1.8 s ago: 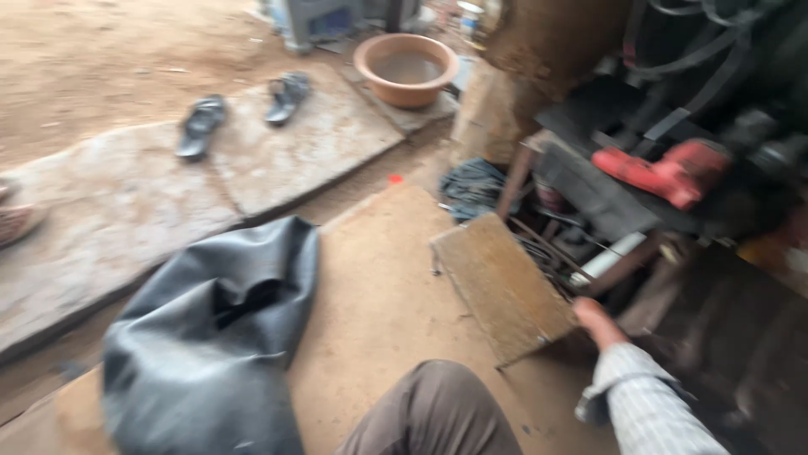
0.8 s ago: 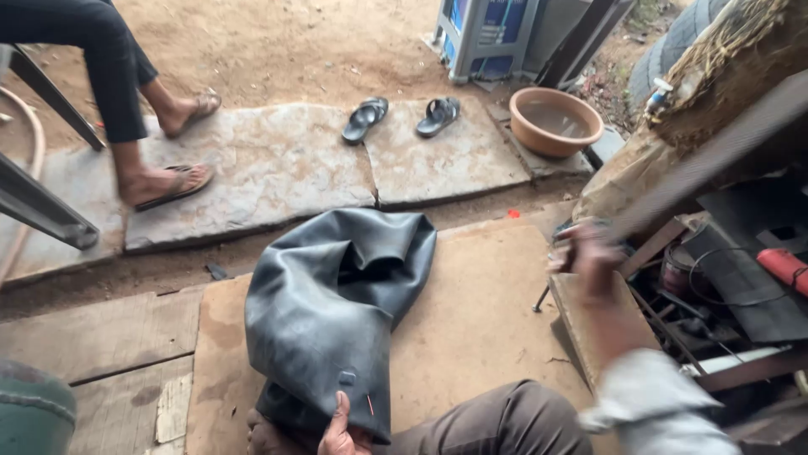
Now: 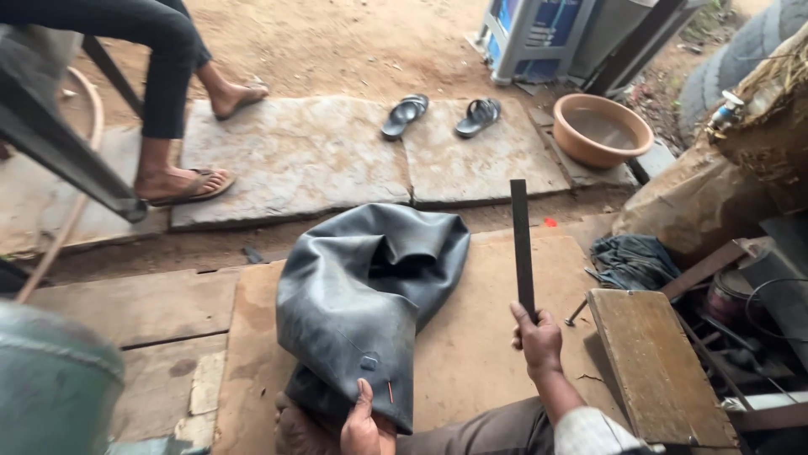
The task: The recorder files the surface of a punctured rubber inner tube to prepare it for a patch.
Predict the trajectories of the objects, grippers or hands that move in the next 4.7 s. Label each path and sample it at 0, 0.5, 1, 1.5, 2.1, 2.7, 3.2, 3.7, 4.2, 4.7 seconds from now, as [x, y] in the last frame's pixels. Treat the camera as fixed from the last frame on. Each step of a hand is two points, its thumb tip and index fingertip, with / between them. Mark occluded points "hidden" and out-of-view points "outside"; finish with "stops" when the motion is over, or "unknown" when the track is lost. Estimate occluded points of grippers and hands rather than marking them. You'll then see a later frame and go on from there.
flat metal file: [523, 253] [415, 371] [420, 385] [435, 401] [435, 401] [435, 401] [435, 401] [435, 401] [435, 401] [431, 394]
black rubber inner tube: [364, 301] [365, 319] [356, 322] [351, 320] [349, 321] [350, 320] stops
small red matchstick: [390, 391] [390, 391] [390, 391] [390, 391] [399, 420] [397, 417] [400, 423] outside hidden hidden
left hand: [359, 382]/[372, 370] [349, 415]/[367, 391] [350, 419]/[367, 400] [363, 413]/[374, 405] [362, 413]/[373, 406] [361, 411]/[375, 407] [350, 412]/[371, 405] [349, 410]/[373, 404] [351, 405]/[374, 401] [358, 415]/[374, 404]
right hand: [513, 305]/[519, 320] [460, 421]/[461, 435] [471, 418]/[478, 405] outside/[415, 453] [388, 449]/[398, 450] [388, 443]/[399, 447] [394, 451]/[402, 453] outside [476, 343]/[470, 329] [474, 435]/[484, 409]

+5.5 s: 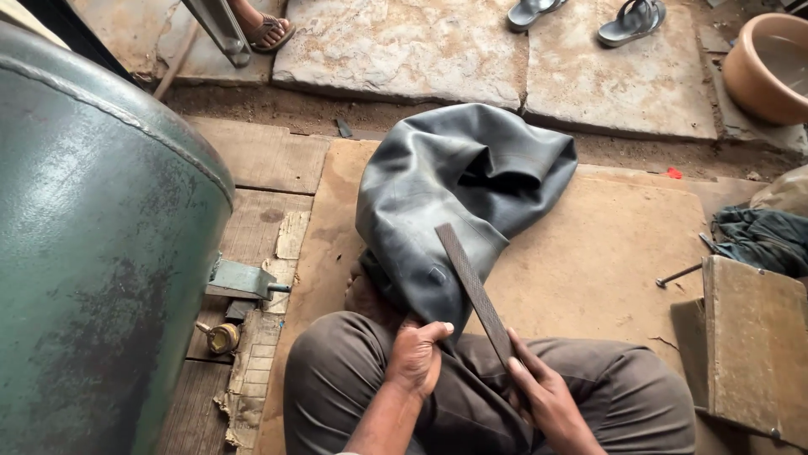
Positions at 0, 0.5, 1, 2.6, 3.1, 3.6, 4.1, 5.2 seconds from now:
flat metal file: [477, 297] [439, 275] hidden [450, 246] [427, 243] [455, 297] [480, 346] [454, 240]
black rubber inner tube: [448, 202] [435, 198] [430, 192] [438, 207] [439, 202] [439, 204] [441, 192] [450, 208]
right hand: [512, 365]/[509, 337] [472, 356]/[467, 322] unknown

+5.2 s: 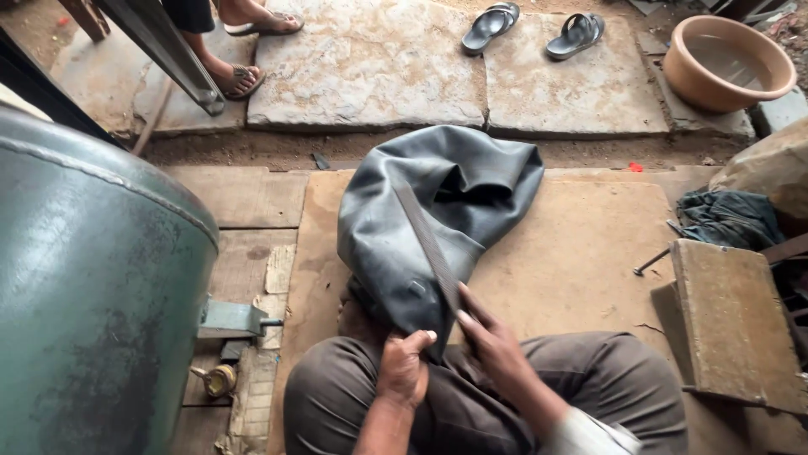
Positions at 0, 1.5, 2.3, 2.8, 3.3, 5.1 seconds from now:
flat metal file: [431, 253] [472, 334] [450, 304] [436, 287] [443, 300] hidden
left hand: [431, 334]/[431, 310] [432, 331]/[435, 308] [436, 331]/[437, 309] [422, 320]/[417, 298] [427, 326]/[417, 301] [424, 323]/[422, 296]
right hand: [464, 321]/[461, 292] [514, 399]/[509, 369] unknown

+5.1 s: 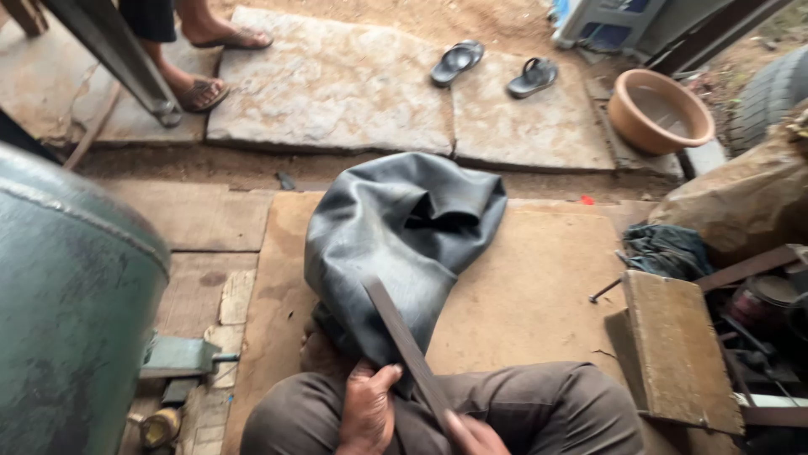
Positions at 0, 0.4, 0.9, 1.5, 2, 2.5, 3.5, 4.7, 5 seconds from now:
flat metal file: hidden [419, 370] [406, 300] [391, 289] [398, 323] [434, 378] [408, 306] [392, 305] [443, 380]

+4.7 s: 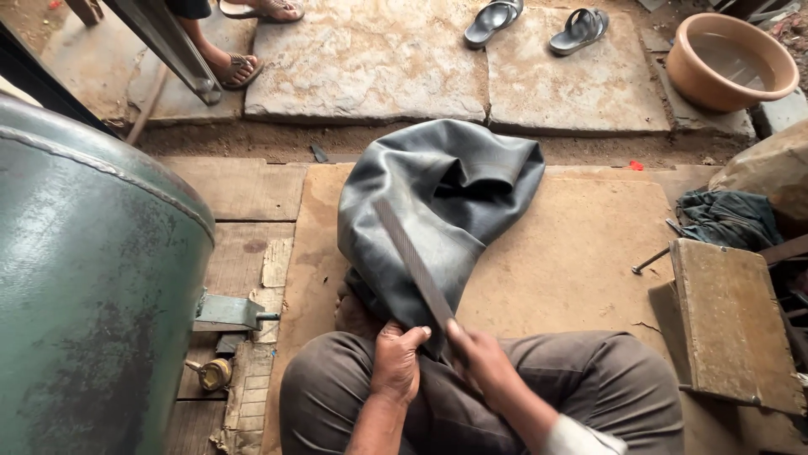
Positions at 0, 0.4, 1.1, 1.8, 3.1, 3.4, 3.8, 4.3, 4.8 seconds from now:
flat metal file: [415, 265] [466, 340] [452, 320] [440, 301] [444, 306] [447, 254] [436, 279] [459, 336] [468, 329]
left hand: [427, 329]/[428, 304] [424, 325]/[426, 304] [427, 328]/[428, 301] [429, 330]/[432, 308] [439, 337]/[441, 318] [436, 336]/[439, 319] [435, 334]/[439, 318] [430, 328]/[430, 303] [426, 327]/[425, 305]
right hand: [453, 326]/[453, 350] [515, 404]/[508, 418] unknown

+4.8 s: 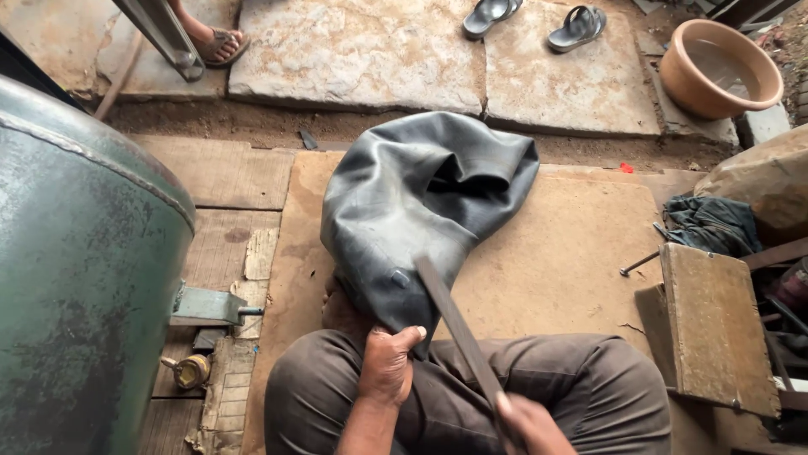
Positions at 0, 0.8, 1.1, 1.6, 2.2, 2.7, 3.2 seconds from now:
flat metal file: [460, 329] [455, 343] [419, 247] [410, 265] [427, 295] [451, 348] [450, 309]
right hand: [499, 395]/[489, 409] [505, 419]/[493, 417] [455, 317]/[455, 344] [446, 335]/[443, 360] [461, 359]/[456, 383] [491, 413]/[480, 423] [488, 373]/[484, 396]

